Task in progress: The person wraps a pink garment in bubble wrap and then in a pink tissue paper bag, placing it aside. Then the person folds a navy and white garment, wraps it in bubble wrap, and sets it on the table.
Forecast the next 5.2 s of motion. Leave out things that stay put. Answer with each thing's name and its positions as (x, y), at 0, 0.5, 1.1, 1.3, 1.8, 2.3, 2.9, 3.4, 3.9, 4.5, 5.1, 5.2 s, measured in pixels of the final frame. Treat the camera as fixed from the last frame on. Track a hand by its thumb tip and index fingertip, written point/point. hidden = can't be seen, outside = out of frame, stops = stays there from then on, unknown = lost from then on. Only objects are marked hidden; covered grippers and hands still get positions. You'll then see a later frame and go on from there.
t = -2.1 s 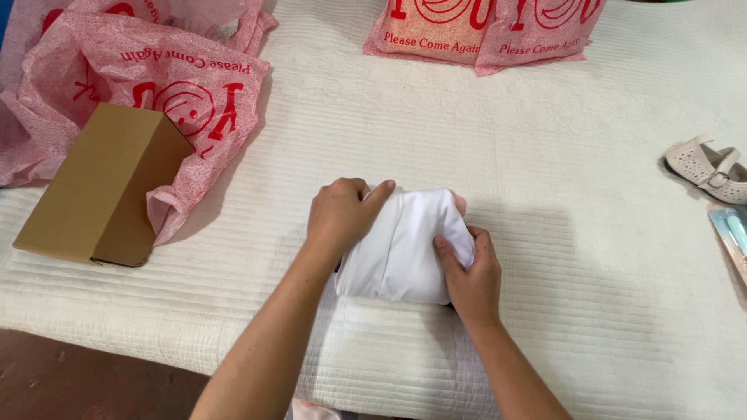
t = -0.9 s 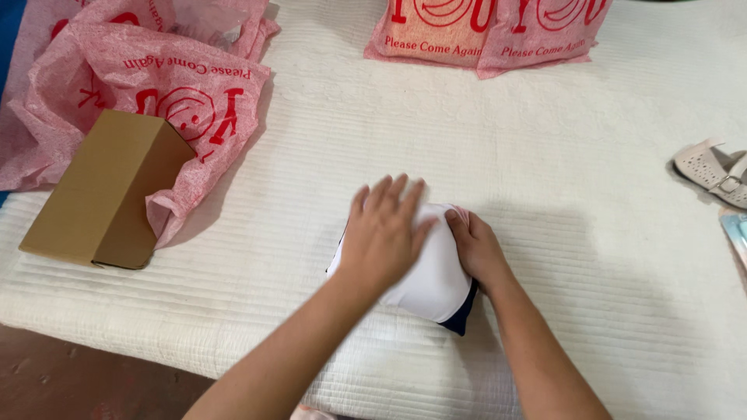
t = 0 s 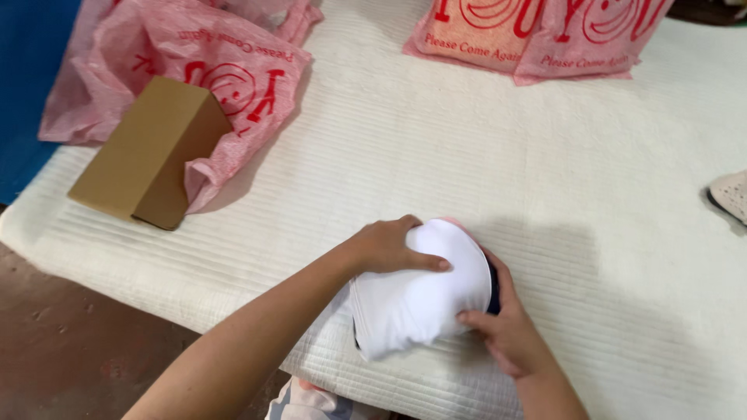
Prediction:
folded bundle of white, navy and pink garments: (420, 287) (378, 219) (343, 222) (335, 212) stops
clear printed plastic bag: hidden (245, 11) (245, 11) (245, 11) (236, 12) outside (475, 191) (493, 281) (481, 293) (557, 269) (549, 270) (544, 258)
left hand: (445, 273)/(418, 230) (368, 207)/(339, 191) (336, 203)/(304, 168) (311, 92)/(286, 51) (272, 35)/(252, 30) (318, 39)/outside (407, 153)/(419, 152) (469, 262)/(462, 205) (543, 280)/(544, 239) (454, 284)/(464, 266) (474, 268)/(470, 250) (477, 270)/(467, 252)
right hand: (460, 317)/(479, 250) (391, 240)/(392, 225) (383, 209)/(416, 161) (355, 164)/(381, 105) (340, 131)/(361, 87) (368, 107)/(379, 84) (526, 195)/(556, 162) (517, 312)/(547, 270) (550, 323)/(562, 326) (520, 320)/(525, 305) (479, 289)/(485, 290) (479, 292)/(485, 291)

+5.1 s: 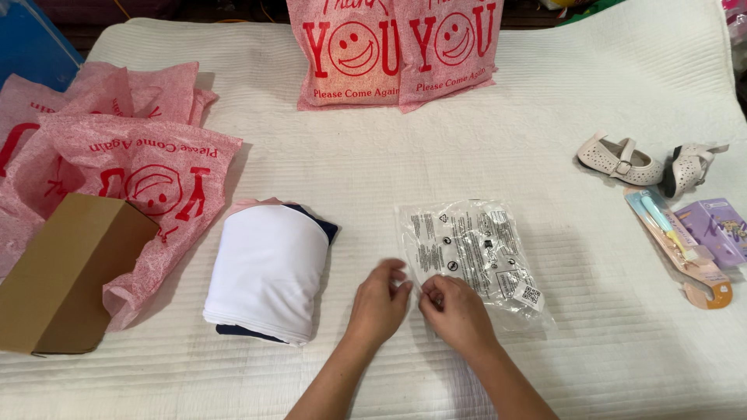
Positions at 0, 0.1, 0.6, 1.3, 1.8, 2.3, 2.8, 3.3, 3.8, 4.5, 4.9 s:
folded bundle of white, navy and pink garments: (270, 272) (270, 272) (270, 272) (302, 271) (337, 310) (351, 337) (365, 300) (358, 301) (362, 307) (379, 288) (381, 270)
clear printed plastic bag: (473, 262) (466, 253) (458, 262) (452, 252) (443, 248) (434, 248) (449, 247) (455, 250) (453, 242) (428, 224) (419, 215)
left hand: (406, 281)/(400, 265) (410, 281)/(399, 268) (396, 291)/(399, 277) (300, 269)/(290, 242) (322, 305)/(327, 274) (350, 318)/(360, 311) (357, 284)/(359, 267) (359, 292)/(366, 248) (365, 284)/(396, 257) (374, 268)/(356, 237) (388, 340)/(410, 289)
right hand: (419, 298)/(425, 298) (419, 300)/(425, 298) (464, 282)/(469, 292) (402, 297)/(411, 262) (393, 306)/(402, 259) (406, 313)/(392, 264) (398, 318)/(416, 266) (415, 327)/(441, 253) (435, 324)/(419, 254) (420, 319)/(397, 268) (423, 301)/(430, 280)

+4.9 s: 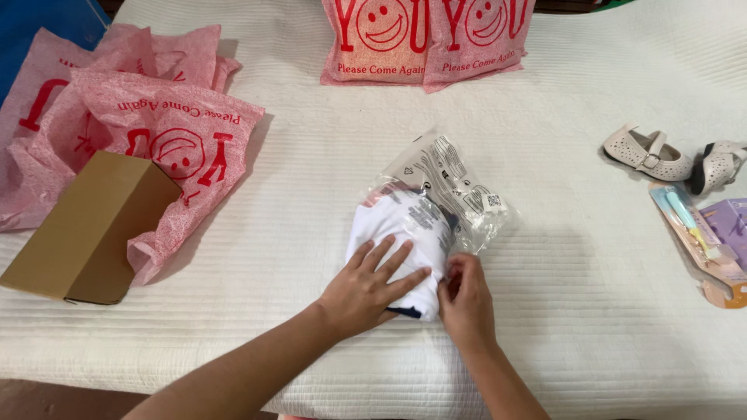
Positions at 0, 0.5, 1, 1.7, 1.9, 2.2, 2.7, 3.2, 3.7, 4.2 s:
folded bundle of white, navy and pink garments: (399, 251) (392, 236) (403, 238) (405, 225) (409, 209) (416, 201) (430, 205) (440, 225) (448, 220) (447, 230)
clear printed plastic bag: (441, 198) (431, 205) (431, 206) (426, 198) (427, 193) (428, 192) (430, 205) (436, 228) (444, 220) (445, 229)
left hand: (404, 319)/(430, 270) (409, 271)/(410, 243) (422, 303)/(440, 269) (391, 296)/(423, 252) (416, 259)/(422, 223) (432, 270)/(440, 229) (432, 246)/(440, 204) (404, 249)/(425, 220) (422, 212)/(408, 177) (401, 245)/(406, 252)
right hand: (440, 283)/(449, 263) (447, 277)/(447, 268) (456, 262)/(458, 258) (447, 264)/(458, 258) (441, 264)/(448, 262) (444, 262)/(453, 256) (436, 277)/(442, 275) (467, 237)/(487, 199) (419, 244)/(435, 193) (410, 253)/(432, 209)

